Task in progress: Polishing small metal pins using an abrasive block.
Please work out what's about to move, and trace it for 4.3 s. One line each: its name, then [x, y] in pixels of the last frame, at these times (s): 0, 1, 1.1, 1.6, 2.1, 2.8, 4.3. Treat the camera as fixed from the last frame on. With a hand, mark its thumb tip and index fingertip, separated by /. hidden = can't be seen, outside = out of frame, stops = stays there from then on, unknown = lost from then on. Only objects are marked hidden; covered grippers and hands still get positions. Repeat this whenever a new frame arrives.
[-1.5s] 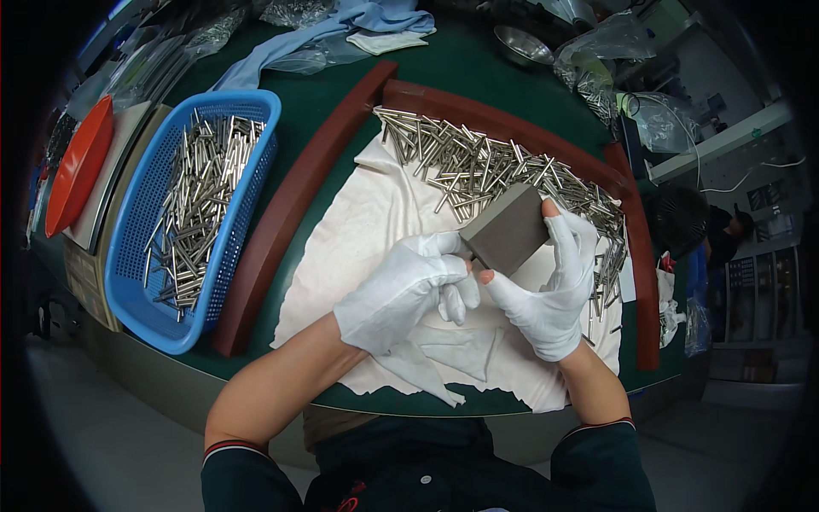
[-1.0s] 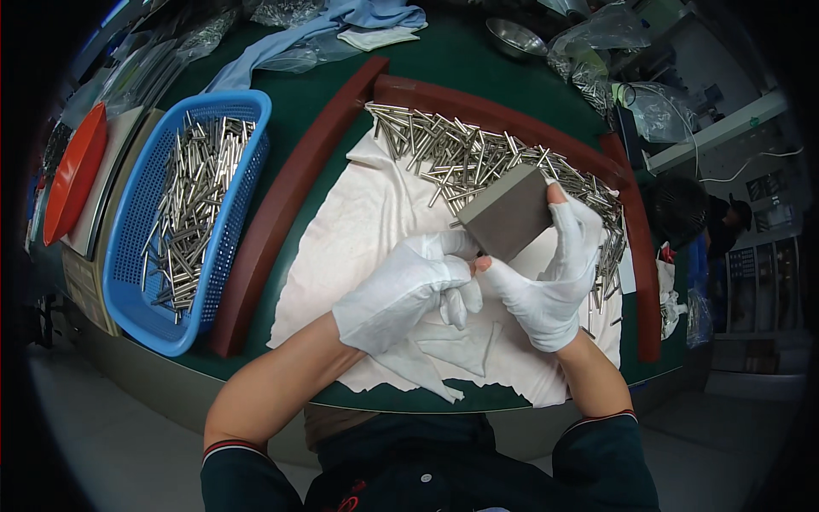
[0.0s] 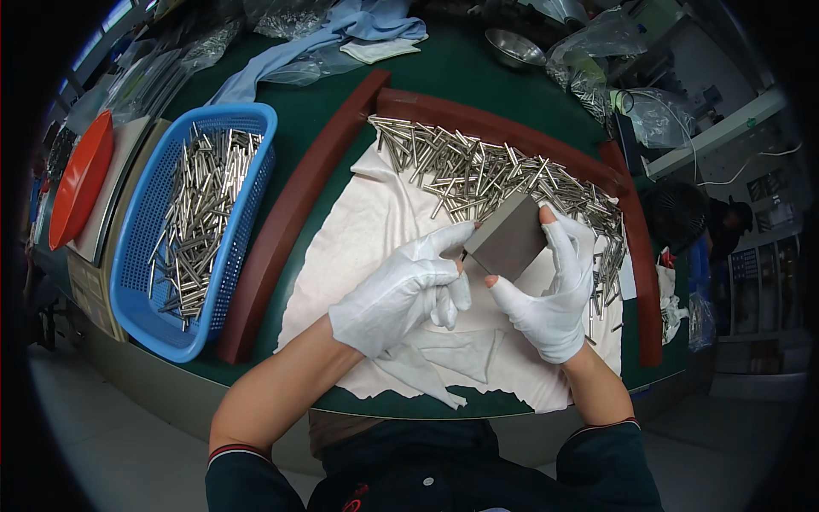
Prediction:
gray abrasive block: [507, 237] [505, 236] [500, 239] [503, 241] [503, 243] [502, 243] [641, 185]
left hand: [461, 269]/[473, 235] [467, 271]/[474, 236] [468, 274]/[473, 237] [465, 281]/[472, 248] [465, 277]/[466, 240] [464, 272]/[473, 234] [159, 199]/[160, 192]
right hand: [493, 279]/[542, 206] [491, 279]/[537, 205] [491, 281]/[538, 204] [494, 289]/[531, 206] [491, 288]/[531, 209] [486, 284]/[546, 214] [640, 190]/[645, 192]

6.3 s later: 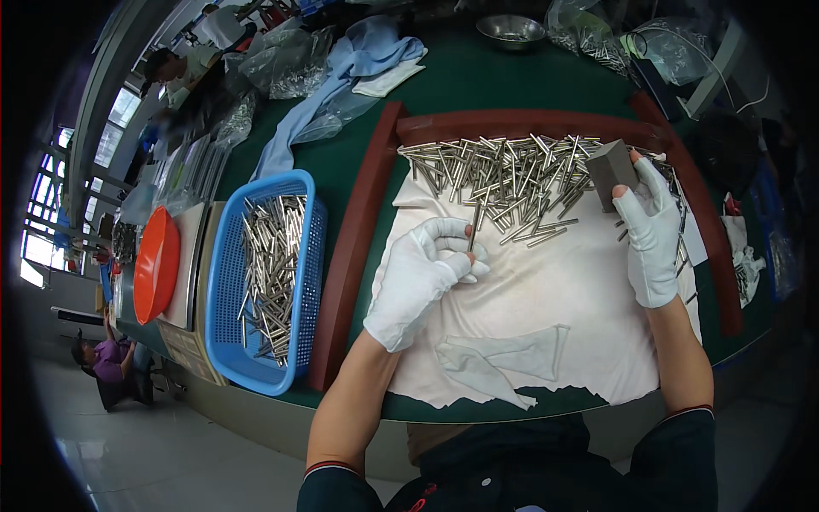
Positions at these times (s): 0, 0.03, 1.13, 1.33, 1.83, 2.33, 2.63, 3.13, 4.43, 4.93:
gray abrasive block: [612, 173] [611, 173] [547, 235] [547, 238] [547, 239] [539, 239] [535, 238] [538, 238] [555, 229] [552, 233]
small metal pin: [473, 228] [474, 227] [504, 256] [505, 256] [508, 255] [522, 283] [527, 285] [526, 286] [508, 249] [504, 248]
left hand: [466, 256]/[464, 232] [466, 257]/[464, 233] [490, 286]/[504, 229] [497, 287]/[508, 231] [500, 278]/[519, 240] [522, 293]/[541, 256] [525, 299]/[542, 256] [520, 296]/[545, 257] [497, 277]/[509, 222] [494, 273]/[513, 223]
right hand: [607, 186]/[627, 156] [607, 186]/[627, 156] [549, 278]/[568, 194] [547, 283]/[567, 196] [543, 286]/[566, 195] [540, 286]/[557, 195] [534, 288]/[558, 193] [539, 286]/[560, 195] [550, 274]/[583, 189] [547, 274]/[579, 197]

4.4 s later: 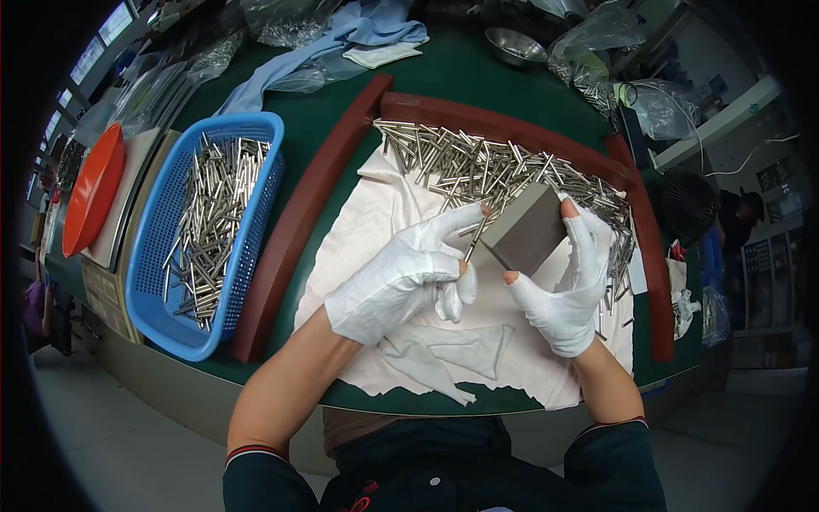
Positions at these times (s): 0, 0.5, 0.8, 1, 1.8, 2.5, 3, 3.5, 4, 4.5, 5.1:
gray abrasive block: [525, 230] [522, 233] [528, 235] [523, 235] [523, 234] [524, 234] [522, 235] [527, 241] [526, 246] [519, 237] [512, 242]
small metal pin: [475, 239] [473, 237] [475, 235] [480, 240] [482, 260] [482, 262] [485, 269] [486, 275] [490, 283] [487, 276] [484, 268]
left hand: [465, 263]/[476, 215] [465, 257]/[482, 217] [465, 261]/[477, 212] [472, 266]/[483, 218] [478, 272]/[494, 237] [475, 285]/[492, 247] [477, 296]/[497, 252] [487, 284]/[496, 234] [486, 293]/[500, 238] [491, 298]/[501, 251] [476, 277]/[496, 232]

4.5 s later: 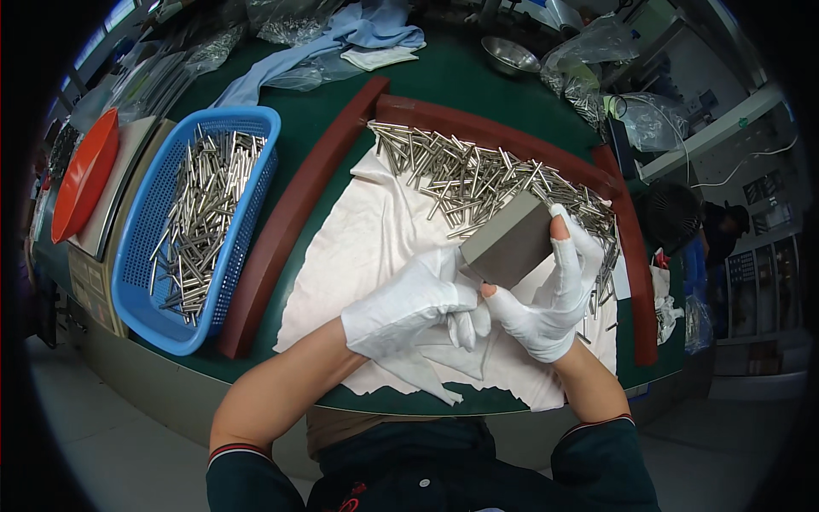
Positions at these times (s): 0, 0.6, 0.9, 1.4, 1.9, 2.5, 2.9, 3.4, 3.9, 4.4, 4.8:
small metal pin: [476, 278] [473, 270] [472, 266] [471, 266] [470, 266] [473, 265] [474, 275] [471, 271] [471, 268] [466, 257] [471, 275]
left hand: [480, 298]/[489, 254] [466, 278]/[485, 235] [464, 279]/[478, 238] [462, 280]/[479, 235] [464, 278]/[477, 233] [466, 279]/[480, 232] [470, 287]/[485, 249] [474, 284]/[481, 246] [468, 282]/[478, 239] [464, 276]/[469, 231] [466, 287]/[469, 243]
right hand: [482, 283]/[552, 213] [487, 286]/[541, 207] [487, 277]/[543, 204] [483, 277]/[531, 199] [481, 276]/[528, 198] [486, 274]/[548, 208] [491, 284]/[530, 203] [488, 282]/[527, 204] [486, 276]/[533, 204] [487, 277]/[543, 208] [485, 284]/[541, 209]

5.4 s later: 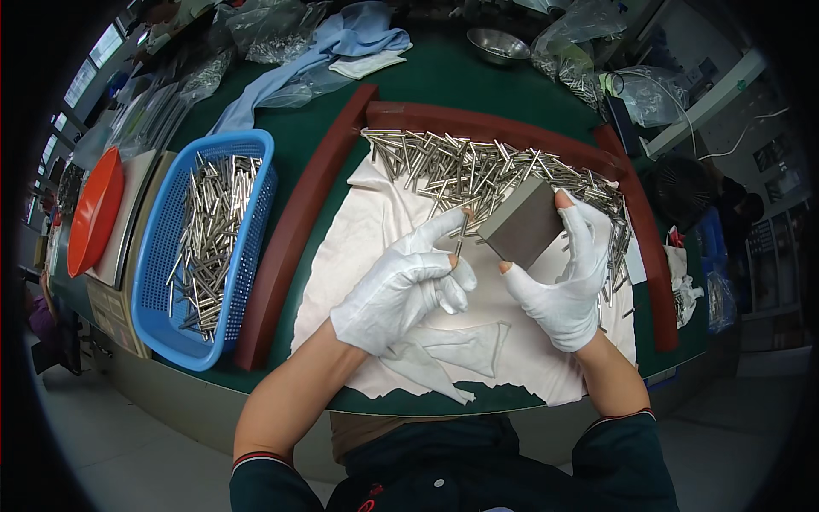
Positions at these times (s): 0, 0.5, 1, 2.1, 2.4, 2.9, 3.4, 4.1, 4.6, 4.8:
gray abrasive block: [522, 224] [501, 226] [524, 217] [518, 228] [550, 197] [527, 209] [499, 234] [588, 176] [586, 176] [573, 180]
small metal pin: [461, 236] [452, 232] [459, 230] [461, 236] [448, 225] [452, 230] [451, 256] [352, 201] hidden hidden
left hand: [448, 258]/[460, 219] [437, 255]/[458, 206] [443, 257]/[461, 205] [453, 260]/[460, 212] [432, 256]/[434, 208] [438, 258]/[440, 215] [443, 267]/[456, 232] [337, 206]/[343, 199] [185, 228]/[188, 211] [185, 225]/[183, 208]
right hand: [510, 262]/[559, 188] [501, 263]/[527, 200] [511, 257]/[562, 186] [506, 263]/[568, 209] [528, 233]/[590, 174] [512, 249]/[559, 182] [494, 271]/[529, 196] [571, 201]/[619, 164] [566, 193]/[608, 165] [556, 194]/[593, 171]

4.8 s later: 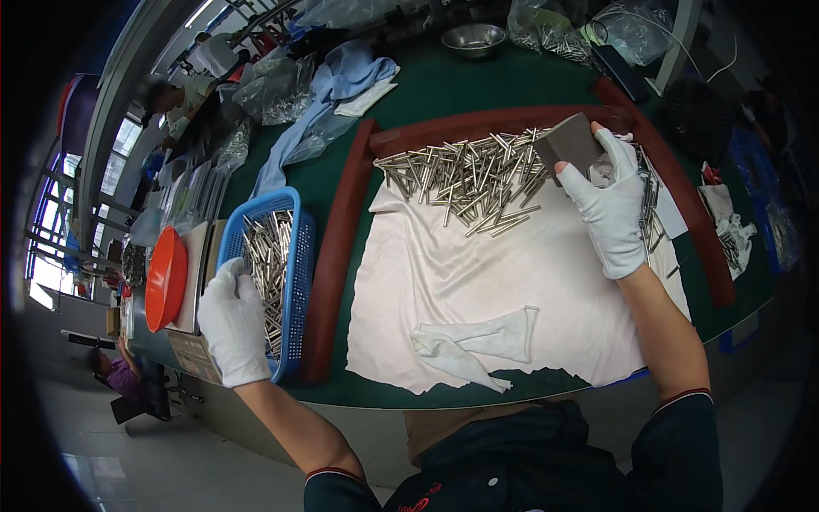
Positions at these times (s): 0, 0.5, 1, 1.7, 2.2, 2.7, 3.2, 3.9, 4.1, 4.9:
gray abrasive block: [569, 147] [567, 149] [563, 154] [559, 161] [555, 168] [555, 169] [515, 208] [504, 214] stops
small metal pin: hidden hidden hidden [445, 207] [440, 208] [437, 210] [477, 228] [491, 254] [491, 254] [498, 257]
left hand: [242, 273]/[239, 261] [416, 195]/[409, 193] [404, 203]/[398, 202] [428, 224]/[419, 218] [430, 235]/[432, 208] [430, 237]/[443, 211] [470, 257]/[475, 214] [482, 264]/[496, 223] [479, 264]/[498, 229] [489, 264]/[508, 228]
right hand: [554, 168]/[588, 132] [552, 171]/[585, 133] [552, 178]/[583, 134] [550, 186]/[577, 142] [549, 194]/[571, 146] [550, 198]/[570, 149] [522, 249]/[526, 167] [512, 259]/[516, 172] stops

